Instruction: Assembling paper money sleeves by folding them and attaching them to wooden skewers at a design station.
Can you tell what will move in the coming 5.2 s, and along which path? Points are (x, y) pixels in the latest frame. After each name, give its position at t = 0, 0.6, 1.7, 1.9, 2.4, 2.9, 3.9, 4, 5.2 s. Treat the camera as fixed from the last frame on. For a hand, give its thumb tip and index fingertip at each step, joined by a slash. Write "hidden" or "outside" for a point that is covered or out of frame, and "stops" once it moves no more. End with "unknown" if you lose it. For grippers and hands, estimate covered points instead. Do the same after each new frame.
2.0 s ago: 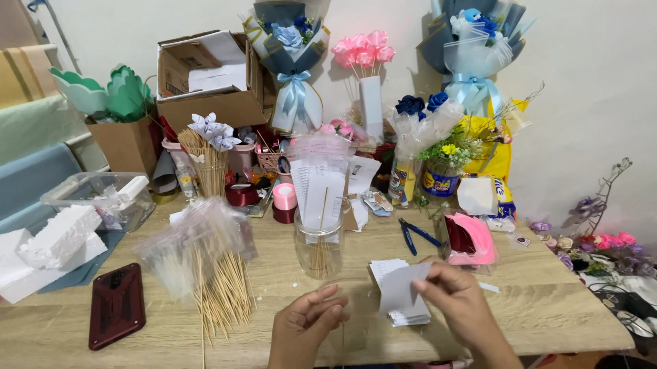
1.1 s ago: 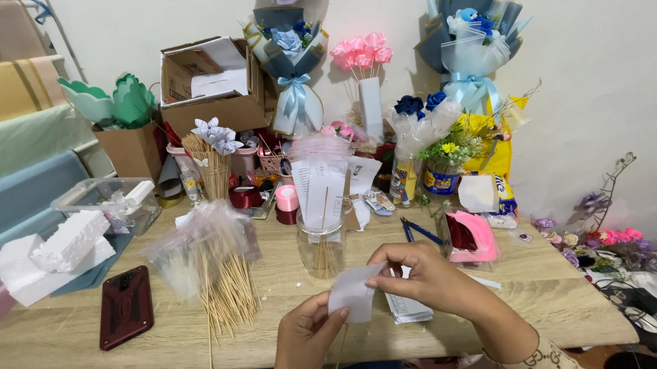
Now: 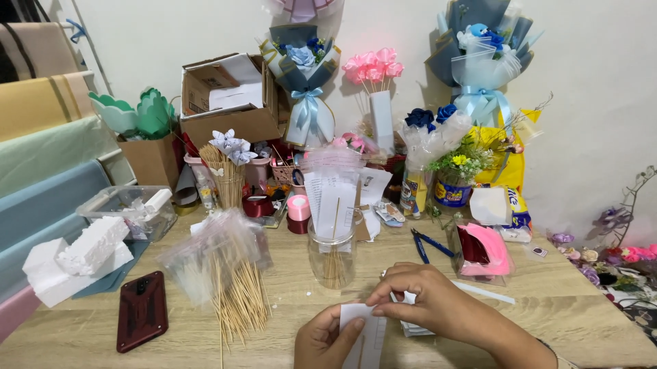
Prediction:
white paper slip: (362, 333) (359, 340) (361, 352) (361, 348) (362, 353) (371, 340) (328, 186) (328, 193) (332, 209)
clear sleeve on skewer: (361, 334) (359, 336) (361, 347) (361, 343) (361, 346) (371, 338) (328, 188) (330, 195) (332, 210)
left hand: (362, 323)/(360, 304) (343, 306)/(361, 304) (347, 318)/(364, 305) (344, 316)/(359, 298) (345, 320)/(362, 303) (364, 354)/(365, 338) (327, 203)/(325, 192) (329, 210)/(326, 199) (223, 260)/(200, 265)
right hand: (374, 312)/(367, 307) (370, 323)/(363, 315) (373, 346)/(367, 327) (372, 342)/(365, 317) (372, 341)/(372, 321) (385, 316)/(388, 314) (437, 279)/(429, 276) (436, 279)/(428, 276) (407, 306)/(418, 277)

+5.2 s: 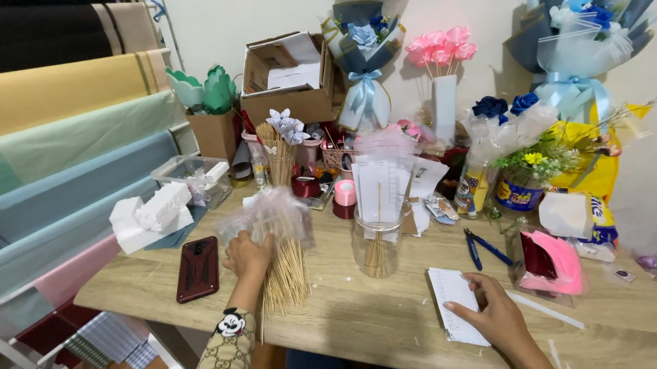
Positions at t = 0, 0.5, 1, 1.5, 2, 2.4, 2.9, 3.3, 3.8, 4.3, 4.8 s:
white printed paper slip: (455, 302) (455, 302) (457, 301) (493, 273) (428, 331) (421, 331) (438, 280) (424, 302) (416, 303) (410, 339) (408, 338)
clear sleeve on skewer: hidden (243, 224) (266, 220) (378, 266) (402, 317) (400, 317) (401, 307) (407, 314) (413, 314) (411, 336) (408, 331)
left hand: (272, 233)/(251, 235) (257, 232)/(232, 222) (276, 209)/(256, 199) (397, 281)/(376, 256) (421, 314)/(407, 291) (402, 302)/(400, 284) (408, 311)/(406, 296) (409, 314)/(405, 290) (416, 318)/(418, 299) (415, 312)/(412, 289) (420, 333)/(405, 283)
right hand: (449, 305)/(465, 278) (467, 297)/(474, 274) (467, 292)/(469, 287) (495, 284)/(500, 266) (423, 337)/(417, 309) (422, 336)/(415, 323) (445, 280)/(449, 278) (436, 296)/(431, 294) (433, 287)/(424, 273) (417, 315)/(413, 306) (413, 315)/(417, 314)

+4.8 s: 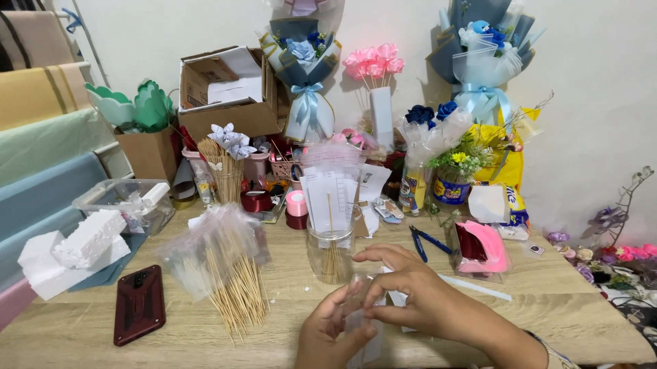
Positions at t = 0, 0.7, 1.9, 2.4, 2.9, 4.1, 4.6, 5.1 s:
white printed paper slip: (364, 336) (305, 179) (329, 200) (328, 205) stops
clear sleeve on skewer: (364, 330) (306, 179) (332, 200) (329, 206) stops
white printed paper slip: (408, 293) (408, 293) (408, 293) (408, 293) (408, 293) (431, 270) (398, 292) (387, 294)
clear sleeve on skewer: hidden hidden hidden hidden hidden (216, 238) (309, 278) (335, 288)
left hand: (375, 329)/(357, 284) (306, 208)/(306, 200) (325, 218)/(313, 199) (252, 252)/(226, 238) (218, 257)/(202, 255) (218, 232)/(209, 219) (329, 309)/(304, 266) (331, 297)/(347, 297)
right hand: (366, 312)/(370, 311) (427, 264)/(421, 263) (422, 273)/(417, 276) (404, 297)/(411, 272) (418, 288)/(417, 271) (438, 268)/(439, 262) (410, 295)/(413, 276) (404, 291)/(407, 290)

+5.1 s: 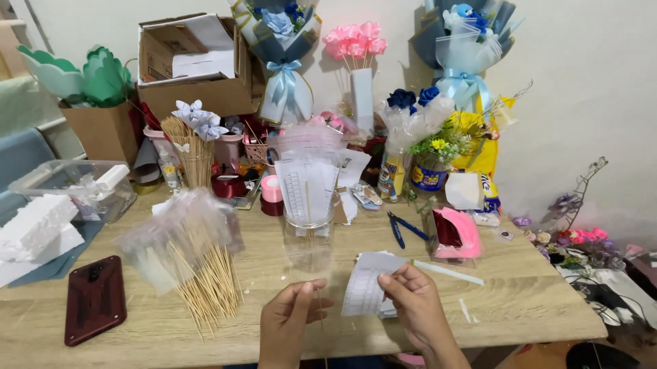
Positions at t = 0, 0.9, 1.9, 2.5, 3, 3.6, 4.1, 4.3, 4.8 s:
white printed paper slip: (369, 284) (377, 237) (349, 279) (347, 311) (344, 341) (353, 299) (281, 92) (304, 112) (321, 159)
clear sleeve on skewer: (312, 277) (326, 295) (343, 300) (348, 318) (343, 341) (354, 298) (284, 90) (308, 112) (322, 159)
left hand: (308, 286)/(325, 286) (336, 300)/(332, 276) (346, 300)/(346, 284) (349, 300)/(350, 280) (349, 304)/(345, 278) (344, 318)/(345, 310) (284, 132)/(274, 117) (299, 144)/(293, 131) (306, 183)/(303, 170)
right hand: (382, 278)/(385, 277) (381, 241)/(385, 233) (363, 265)/(352, 235) (355, 285)/(350, 278) (351, 315)/(340, 306) (388, 265)/(375, 234) (424, 260)/(418, 249) (425, 260)/(417, 253) (424, 260)/(414, 257)

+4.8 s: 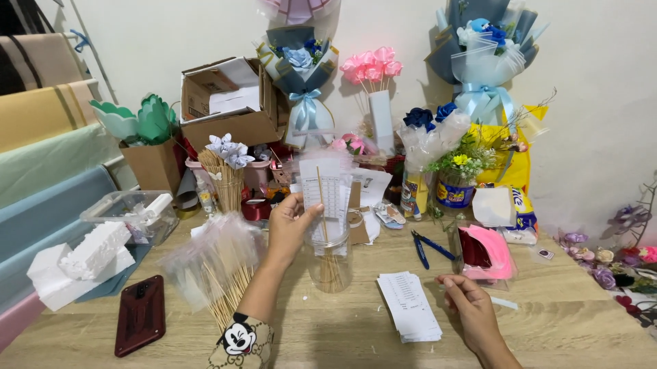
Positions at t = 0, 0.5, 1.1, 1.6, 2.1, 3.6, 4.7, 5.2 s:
white printed paper slip: (322, 187) (320, 208) (318, 220) stops
clear sleeve on skewer: (321, 188) (319, 208) (319, 222) stops
clear sleeve on skewer: hidden hidden hidden hidden hidden (188, 257) (293, 291) (324, 308)
left hand: (321, 207)/(318, 195) (316, 229)/(314, 219) (351, 217)/(288, 187) (358, 218)/(285, 191) (277, 259)/(253, 236) (187, 262)/(182, 254) (293, 297)/(289, 282) (321, 314)/(326, 309)
right hand: (447, 282)/(438, 278) (446, 282)/(438, 279) (443, 284)/(434, 283) (440, 285)/(431, 287) (410, 306)/(418, 282) (420, 304)/(423, 279) (425, 303)/(432, 280) (426, 301)/(427, 302)

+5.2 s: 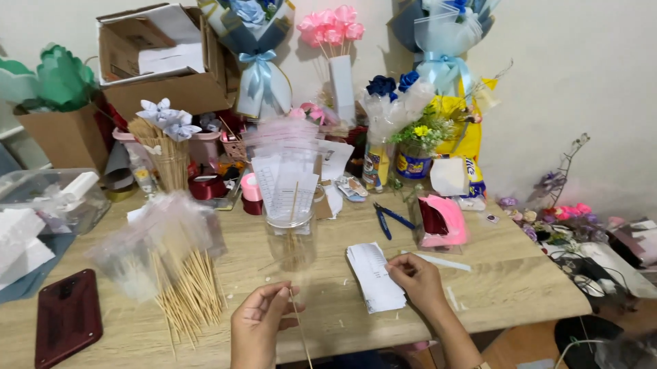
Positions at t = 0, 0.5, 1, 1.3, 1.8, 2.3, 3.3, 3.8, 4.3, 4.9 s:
white printed paper slip: (377, 275) (382, 244) (340, 272) (336, 279) (328, 294) (327, 324) (263, 145) (283, 147) (289, 187) (291, 189)
clear sleeve on skewer: (287, 285) (312, 293) (321, 305) (332, 294) (327, 299) (326, 321) (263, 146) (283, 149) (288, 186) (291, 187)
left hand: (285, 291)/(290, 285) (311, 295)/(309, 280) (322, 305)/(323, 292) (327, 304)/(330, 296) (323, 297)/(325, 282) (324, 301)/(325, 281) (265, 168)/(255, 149) (280, 166)/(278, 153) (274, 203)/(275, 199) (274, 210)/(274, 211)
right hand: (388, 268)/(388, 269) (383, 252)/(382, 242) (350, 277)/(370, 279) (351, 263)/(344, 231) (333, 274)/(328, 268) (330, 311)/(328, 299) (394, 248)/(390, 247) (391, 255)/(386, 255) stops

